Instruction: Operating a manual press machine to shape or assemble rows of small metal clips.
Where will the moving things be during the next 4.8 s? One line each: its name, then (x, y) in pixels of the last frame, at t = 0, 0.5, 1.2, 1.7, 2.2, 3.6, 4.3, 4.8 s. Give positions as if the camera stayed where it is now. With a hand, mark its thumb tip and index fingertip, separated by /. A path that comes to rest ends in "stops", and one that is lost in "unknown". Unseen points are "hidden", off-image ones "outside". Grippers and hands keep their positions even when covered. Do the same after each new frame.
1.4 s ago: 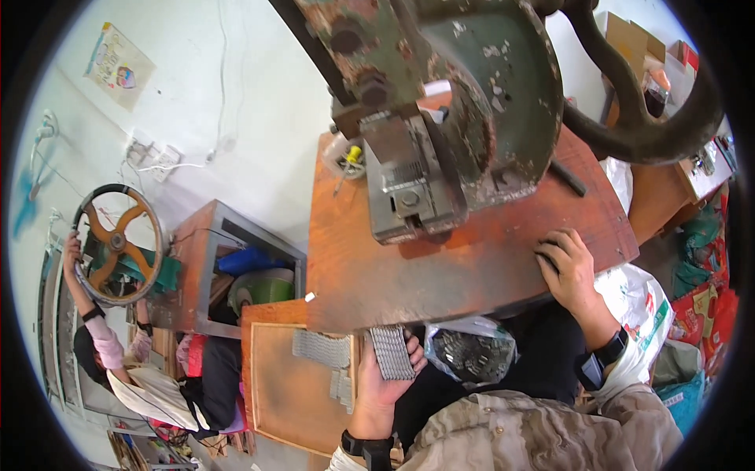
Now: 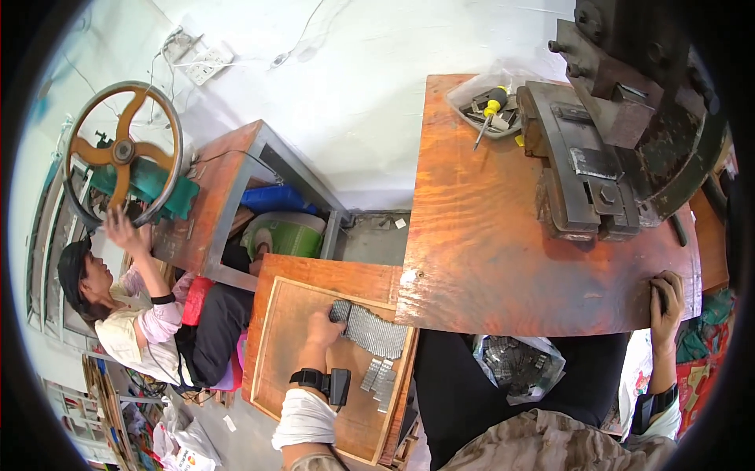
row of small metal clips: (340, 312) (319, 305) (562, 161) (557, 160) (562, 156) (558, 172) (552, 175) (548, 158)
left hand: (345, 322)/(333, 305) (328, 312)/(320, 307) (580, 147)/(553, 134) (544, 141)/(543, 120) (541, 154)/(536, 130) (545, 167)/(546, 146) (542, 169)/(546, 146) (569, 148)/(545, 127)
right hand: (657, 291)/(659, 285) (652, 293)/(654, 285) (641, 296)/(649, 283) (613, 202)/(622, 181) (572, 175)/(600, 133) unknown

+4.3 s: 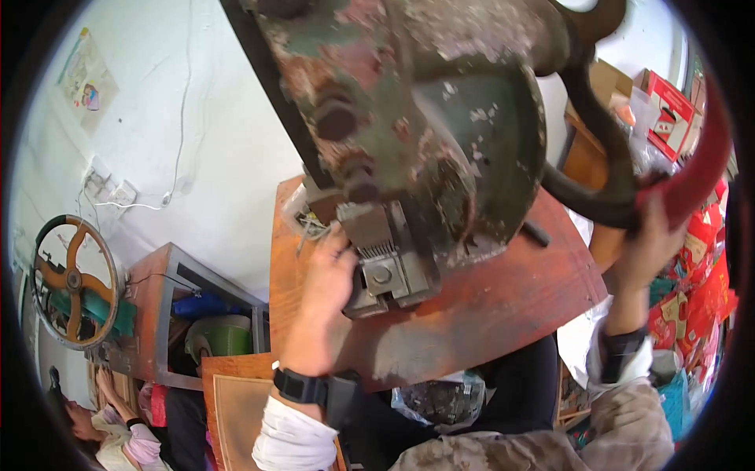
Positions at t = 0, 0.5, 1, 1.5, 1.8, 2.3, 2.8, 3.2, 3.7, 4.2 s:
large cast-iron press handwheel: (602, 65) (585, 73) (569, 81) (593, 80) stops
row of small metal clips: (375, 248) (369, 236) (298, 293) (387, 341) (394, 337) (343, 355) (404, 412) hidden hidden hidden
left hand: (352, 253)/(358, 229) (366, 230)/(351, 215) (303, 298)/(294, 292) (384, 361)/(362, 331) (410, 346)/(375, 321) (331, 334)/(342, 335) (380, 392)/(411, 398) (282, 401)/(276, 399) (290, 400)/(275, 389) (293, 402)/(279, 388)

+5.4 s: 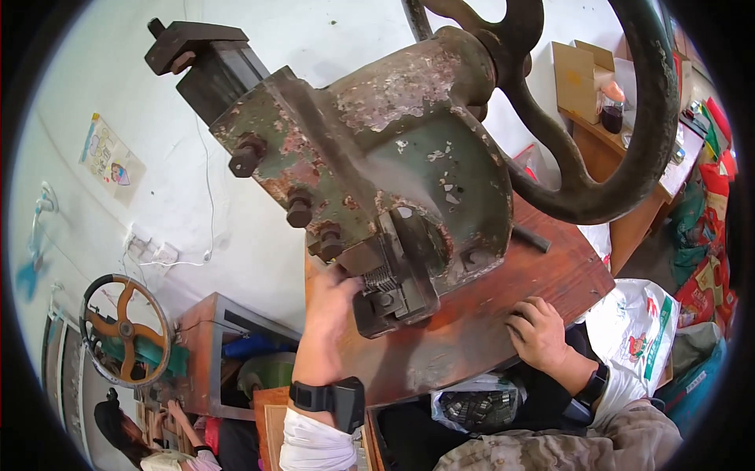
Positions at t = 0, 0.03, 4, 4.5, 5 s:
row of small metal clips: (376, 279) (376, 279) (322, 351) (390, 361) (395, 353)
left hand: (366, 273)/(364, 262) (363, 275)/(362, 263) (335, 351)/(330, 340) (402, 378)/(377, 355) (409, 358)/(383, 346)
right hand: (511, 330)/(510, 319) (509, 331)/(509, 319) (585, 308)/(585, 296) (515, 324)/(509, 312) (514, 324)/(511, 312)

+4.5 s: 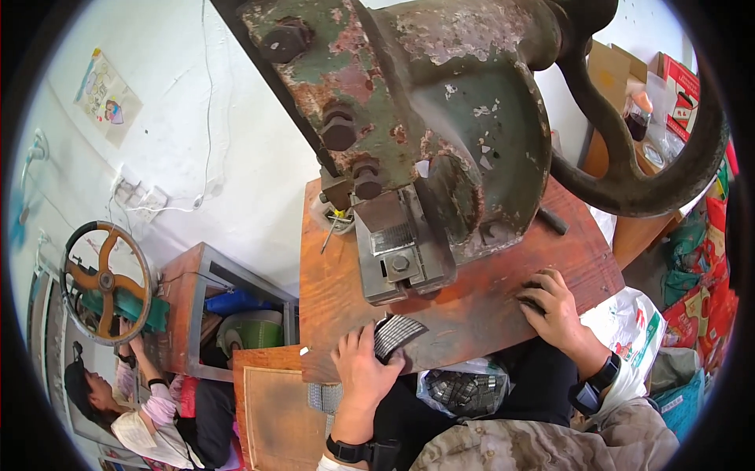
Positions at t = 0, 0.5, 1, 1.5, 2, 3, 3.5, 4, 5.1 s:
large cast-iron press handwheel: (599, 65) (599, 65) (599, 65) (599, 65) (599, 65) (599, 65) (599, 65) (599, 65) (601, 42)
row of small metal clips: (398, 333) (400, 326) (374, 387) hidden hidden hidden hidden hidden hidden
row of small metal clips: hidden hidden (317, 393) (317, 393) (319, 394) (288, 363) (397, 234) (395, 237) (401, 235)
left hand: (401, 352)/(377, 324) (410, 331)/(385, 315) (338, 371)/(382, 367) (338, 397)/(328, 395) (329, 398)/(318, 389) (296, 367)/(292, 354) (391, 219)/(370, 210) (370, 235)/(371, 215) (388, 235)/(391, 214)
right hand: (527, 308)/(523, 295) (525, 308)/(525, 295) (527, 304)/(527, 293) (535, 300)/(533, 291) (540, 293)/(539, 288) (526, 303)/(527, 295) (522, 308)/(524, 295) (444, 276)/(449, 250) unknown

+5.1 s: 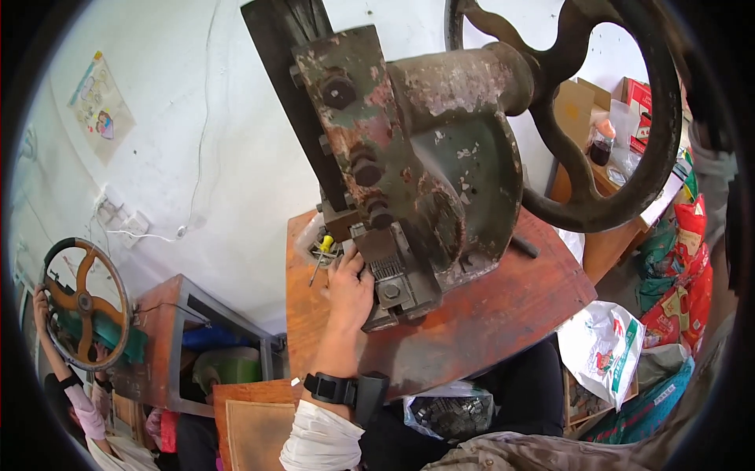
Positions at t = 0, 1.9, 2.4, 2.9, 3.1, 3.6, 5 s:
large cast-iron press handwheel: (564, 82) hidden (561, 104) stops
row of small metal clips: (385, 267) (332, 280) (383, 357) (389, 361) (380, 354) (363, 421) hidden
left hand: (368, 269)/(371, 250) (340, 290)/(323, 279) (382, 376)/(359, 349) (402, 367)/(364, 351) (395, 358)/(364, 350) (324, 408)/(366, 402) (327, 437)/(314, 431)

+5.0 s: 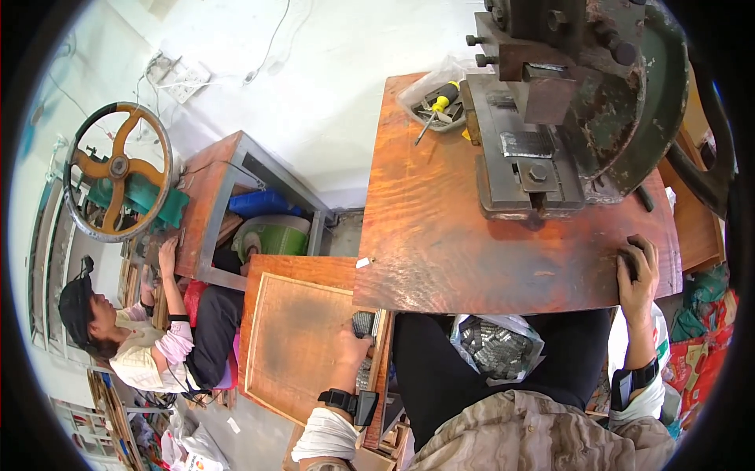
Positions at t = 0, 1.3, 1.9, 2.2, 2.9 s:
row of small metal clips: (363, 324) (498, 147) (505, 149) stops
left hand: (367, 333)/(354, 323) (498, 137)/(487, 118) (483, 146)/(485, 119) (487, 150)/(492, 128) (487, 147)/(487, 123)
right hand: (625, 259)/(628, 249) (612, 268)/(620, 254) (514, 162)/(541, 112) (528, 172)/(550, 118) (510, 160)/(535, 106)

